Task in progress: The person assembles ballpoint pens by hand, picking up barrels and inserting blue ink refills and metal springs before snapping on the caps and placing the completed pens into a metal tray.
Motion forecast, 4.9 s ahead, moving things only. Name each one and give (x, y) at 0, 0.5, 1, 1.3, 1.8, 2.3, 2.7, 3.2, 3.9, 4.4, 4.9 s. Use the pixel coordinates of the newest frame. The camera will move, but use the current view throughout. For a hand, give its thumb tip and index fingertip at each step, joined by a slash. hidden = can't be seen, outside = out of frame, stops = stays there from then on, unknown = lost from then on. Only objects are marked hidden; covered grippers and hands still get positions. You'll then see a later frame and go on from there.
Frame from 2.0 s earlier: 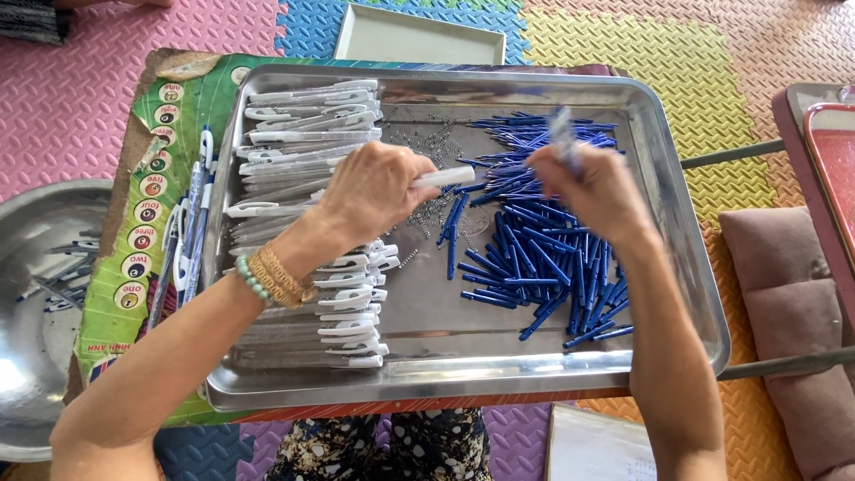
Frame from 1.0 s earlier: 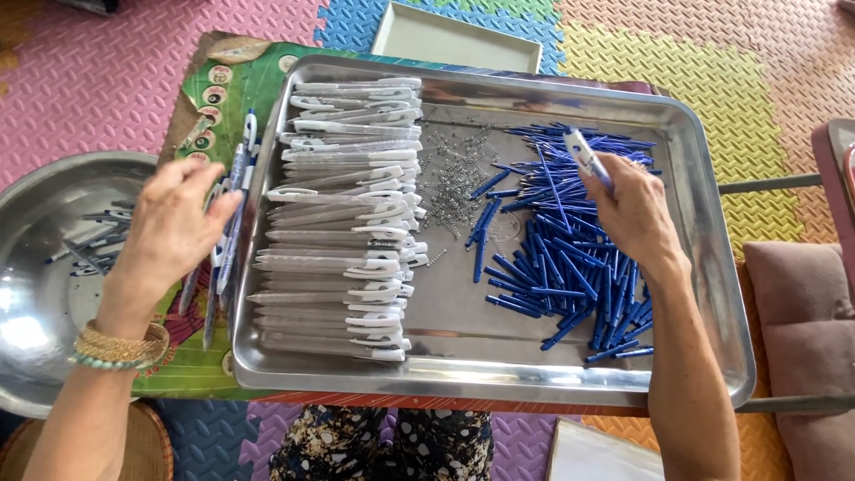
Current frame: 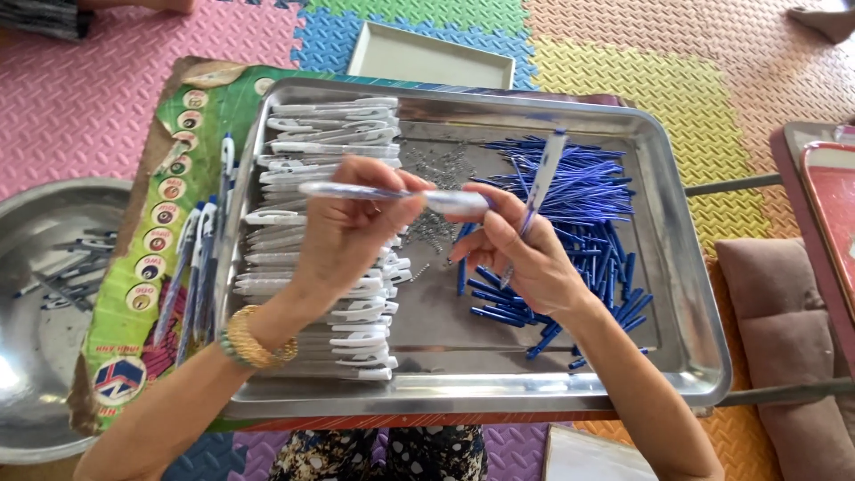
white and blue ballpoint pen: (534, 203) (570, 192) (626, 237) (602, 248) (593, 251) (517, 326) (596, 192) (713, 125) (604, 118) (614, 133) (631, 125)
clear pen with white clip: (394, 196) (466, 269) (463, 254) (465, 247) (468, 244) (457, 244) (463, 260) (451, 304) (451, 245) (420, 183) (401, 169)
blue plastic pen plunger: hidden hidden (498, 179) (485, 177) (486, 176) (480, 175) (512, 200) (595, 179) hidden hidden hidden
left hand: (420, 206)/(400, 189) (462, 270)/(476, 243) (478, 250)/(492, 232) (476, 250)/(487, 229) (482, 251)/(488, 224) (475, 247)/(475, 223) (476, 266)/(490, 242) (466, 302)/(497, 242) (444, 266)/(478, 217) (403, 182)/(413, 184) (364, 166)/(383, 170)
right hand: (494, 219)/(468, 195) (524, 213)/(511, 207) (535, 219)/(514, 243) (494, 238)/(505, 229) (488, 240)/(498, 227) (472, 251)/(472, 258) (531, 194)/(507, 189) (637, 146)/(622, 156) (548, 160)/(530, 166) (559, 162)/(542, 168) (577, 155)/(567, 159)

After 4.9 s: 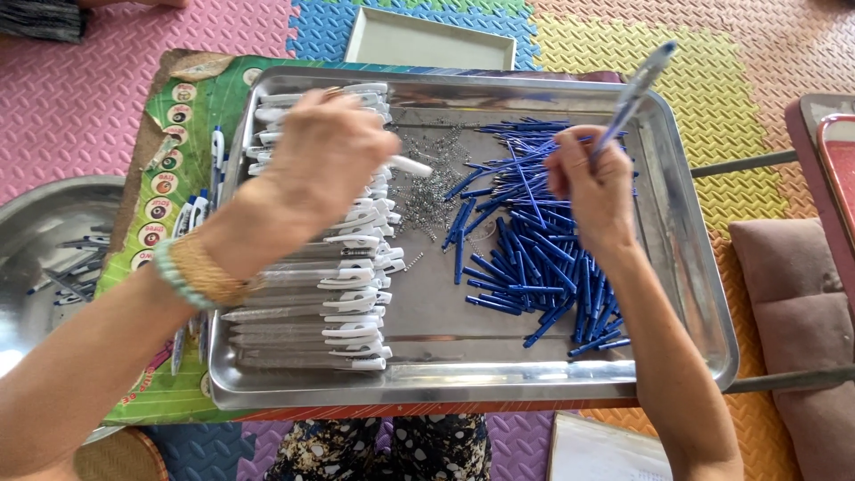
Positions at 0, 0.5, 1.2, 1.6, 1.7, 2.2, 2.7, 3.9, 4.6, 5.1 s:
white and blue ballpoint pen: (628, 104) (667, 93) (560, 125) (568, 133) (580, 125) (630, 95) (571, 181) (561, 213) (488, 314) (550, 146)
clear pen with white clip: (387, 160) (320, 169) hidden hidden hidden hidden hidden hidden hidden hidden
clear pen with white clip: (178, 234) (178, 234) (178, 234) (178, 234) (178, 234) (115, 274) (321, 205) (427, 239) (421, 247) (433, 280)
blue plastic pen plunger: hidden hidden hidden hidden hidden (189, 195) (349, 115) (456, 160) (454, 168) (494, 207)
left hand: (350, 159)/(370, 162) (332, 201)/(332, 169) (190, 222)/(171, 186) (190, 246)/(177, 216) (190, 250)/(177, 220) (178, 249)/(169, 234) (353, 212)/(363, 181) (451, 243)/(461, 199) (449, 246)/(453, 211) (451, 283)/(477, 228)
right hand: (572, 139)/(561, 143) (620, 119)/(607, 129) (544, 173)/(574, 151) (580, 176)/(587, 160) (588, 165)/(595, 153) (613, 123)/(583, 160) (478, 199)/(489, 186) (457, 217)/(469, 212) (441, 257)/(440, 254) (493, 187)/(479, 211)

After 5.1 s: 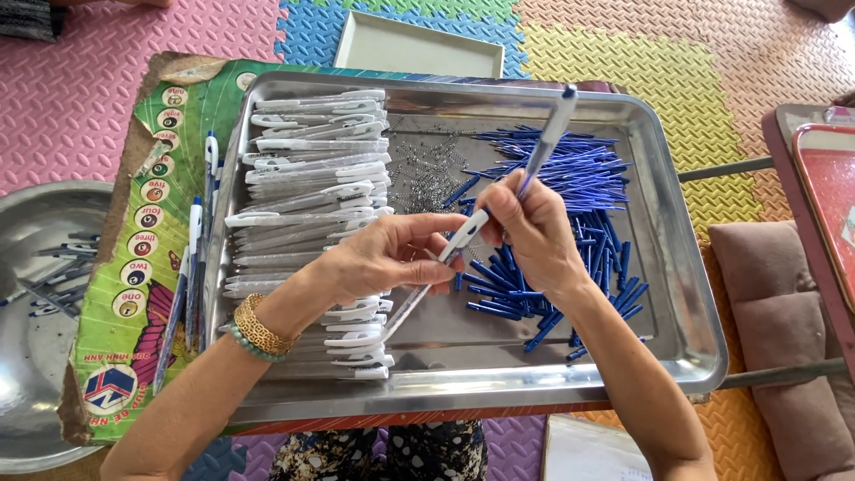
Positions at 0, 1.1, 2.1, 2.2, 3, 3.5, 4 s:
white and blue ballpoint pen: (545, 144) (520, 176) (547, 161) (553, 160) (580, 138) stops
clear pen with white clip: (436, 274) (421, 182) (428, 191) (437, 193) (311, 154) hidden hidden
left hand: (450, 278)/(473, 225) (439, 208)/(454, 205) (429, 205)/(442, 180) (437, 202)/(449, 185) (335, 167)/(345, 151) (288, 153)/(295, 136) (179, 207)/(168, 182)
right hand: (490, 184)/(476, 208) (486, 181)/(460, 194) (508, 173)/(499, 177) (510, 176)/(500, 178) (581, 154)/(584, 156) (570, 152)/(564, 147) (567, 151)/(560, 150)

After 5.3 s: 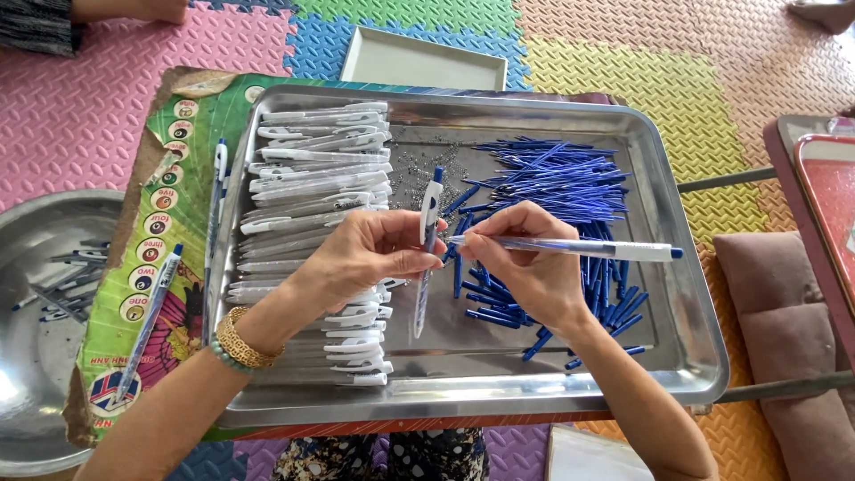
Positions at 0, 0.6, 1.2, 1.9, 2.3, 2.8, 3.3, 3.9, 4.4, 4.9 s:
white and blue ballpoint pen: (568, 247) (559, 254) (519, 310) (655, 133) (590, 197) (516, 169) (536, 152) (590, 144) (570, 152) (617, 150)
clear pen with white clip: (427, 254) (440, 254) (435, 257) (440, 314) (441, 255) (406, 173) (349, 189) hidden hidden hidden
clear pen with white clip: (150, 321) (150, 321) (150, 321) (150, 321) (150, 321) (150, 321) (150, 321) (150, 321) (150, 321) (162, 248)
blue plastic pen plunger: (438, 175) (453, 182) (454, 180) (559, 177) hidden hidden hidden hidden hidden hidden
blue plastic pen plunger: (178, 250) (178, 250) (178, 250) (178, 250) (178, 250) (178, 250) hidden hidden hidden (145, 176)
thin blue ink refill: hidden hidden hidden hidden hidden (476, 208) (485, 188) hidden hidden hidden
left hand: (436, 262)/(447, 229) (452, 264)/(457, 225) (451, 261)/(455, 229) (452, 315)/(478, 250) (442, 263)/(460, 244) (423, 195)/(435, 193) (352, 191)/(347, 183) (271, 224)/(270, 190) (188, 258)/(173, 230) (179, 250)/(186, 224)
right hand: (467, 244)/(476, 235) (459, 243)/(469, 237) (458, 256)/(461, 260) (603, 150)/(579, 168) (550, 221)/(539, 219) (489, 201)/(475, 202) (519, 187)/(511, 186) (587, 170)/(587, 161) (562, 174)/(556, 165) (592, 165)/(544, 203)

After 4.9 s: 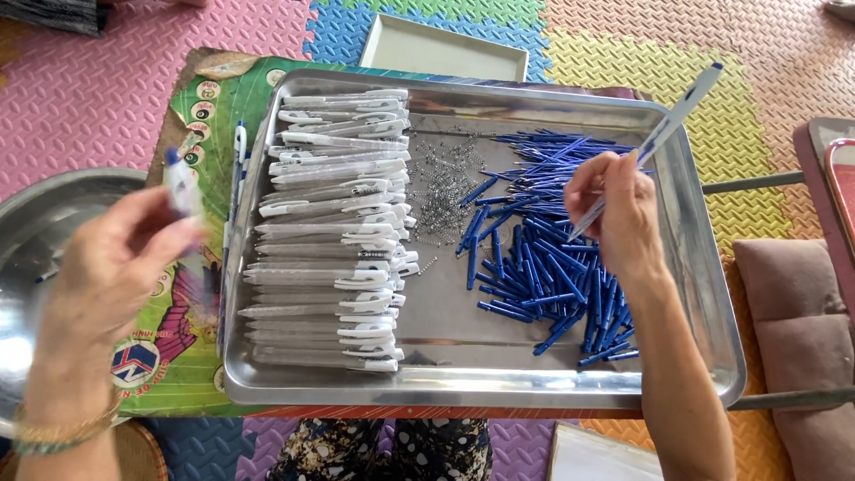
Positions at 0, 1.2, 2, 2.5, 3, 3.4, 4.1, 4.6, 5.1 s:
white and blue ballpoint pen: (648, 147) (582, 227) (513, 330) (589, 166) (663, 115) (583, 209) (528, 170) (563, 140) (557, 143)
clear pen with white clip: (191, 227) (456, 259) (454, 256) (462, 276) (454, 319) (444, 256) (436, 158) (367, 130) (334, 148)
blue plastic pen plunger: (172, 156) (474, 191) (465, 186) (499, 207) (578, 179) hidden hidden hidden hidden
thin blue ink refill: hidden hidden hidden hidden hidden hidden (485, 197) (485, 171) (486, 173)
left hand: (202, 232)/(209, 207) (461, 264)/(478, 239) (467, 258)/(473, 219) (472, 281)/(492, 244) (464, 321)/(498, 251) (445, 269)/(466, 235) (420, 186)/(445, 188) (362, 144)/(346, 156) (340, 162)/(349, 155)
right hand: (621, 162)/(568, 200) (483, 246)/(497, 235) (464, 268)/(462, 268) (513, 200)/(490, 196) (620, 148)/(596, 170) (567, 232)/(581, 228) (496, 190)/(477, 192) (527, 177)/(515, 178) (531, 175)/(522, 174)

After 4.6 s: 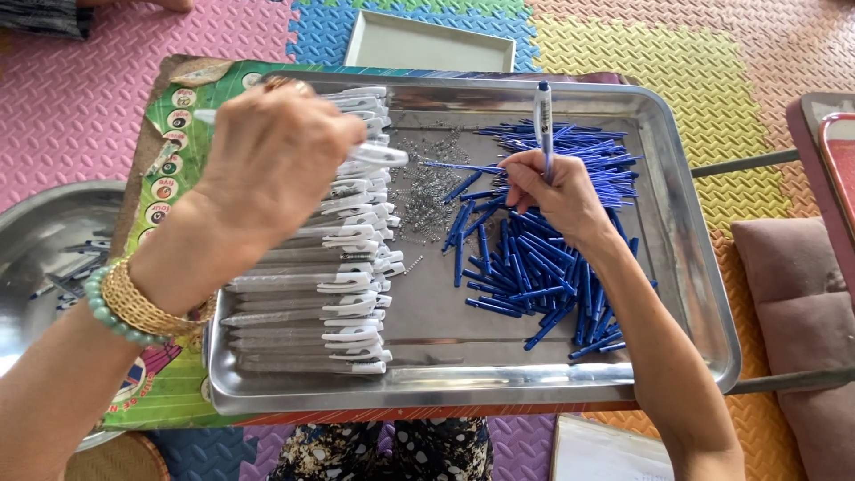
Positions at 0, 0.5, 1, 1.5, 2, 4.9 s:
white and blue ballpoint pen: (545, 131) (539, 135) (524, 150) (596, 131) (586, 131) (839, 324)
clear pen with white clip: (305, 138) (312, 153) hidden hidden hidden hidden
clear pen with white clip: (196, 184) (196, 184) (196, 184) (196, 184) (204, 172) (387, 203)
left hand: (337, 146)/(322, 159) (320, 165)/(329, 157) (430, 187)/(436, 185) (351, 136)/(356, 137) (218, 181)/(214, 192) (368, 215)/(395, 190)
right hand: (511, 171)/(498, 172) (515, 168)/(505, 168) (502, 171)/(496, 175) (592, 153)/(591, 147) (581, 153)/(576, 145) outside/(698, 286)

